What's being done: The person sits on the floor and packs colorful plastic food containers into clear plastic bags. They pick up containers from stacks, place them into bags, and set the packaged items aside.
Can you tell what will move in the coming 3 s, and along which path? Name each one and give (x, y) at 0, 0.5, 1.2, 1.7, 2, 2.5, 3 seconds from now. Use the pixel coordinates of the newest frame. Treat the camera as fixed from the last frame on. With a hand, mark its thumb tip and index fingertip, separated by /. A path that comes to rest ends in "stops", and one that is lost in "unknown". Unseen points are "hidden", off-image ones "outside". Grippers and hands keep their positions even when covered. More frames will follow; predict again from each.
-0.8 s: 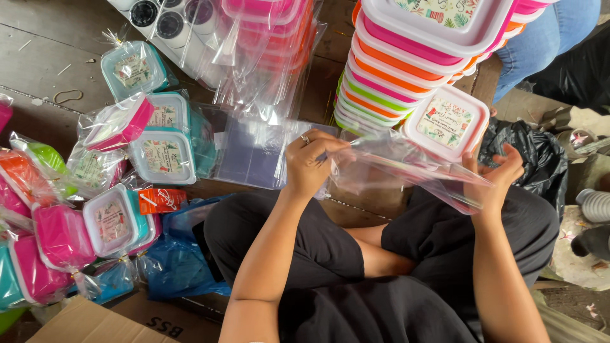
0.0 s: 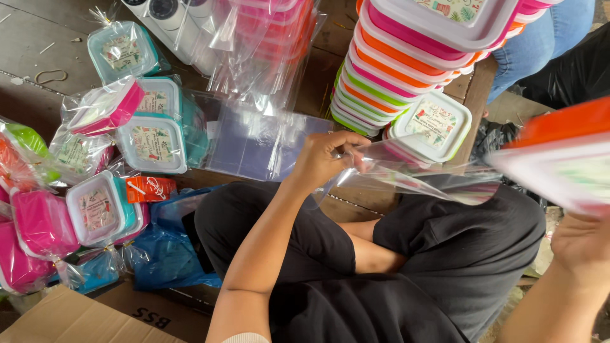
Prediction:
orange food container with white lid: (457, 148) (467, 171) (412, 185) (375, 177) (346, 195) (357, 186) (60, 69)
clear plastic bag: (419, 173) (399, 188) (409, 191) (393, 179) (386, 202) (386, 187) (17, 107)
left hand: (363, 160)/(367, 142) (376, 175)/(384, 151) (378, 176)/(388, 143) (361, 161)/(388, 149) (374, 214)/(403, 196) (337, 185)/(352, 178) (4, 144)/(10, 121)

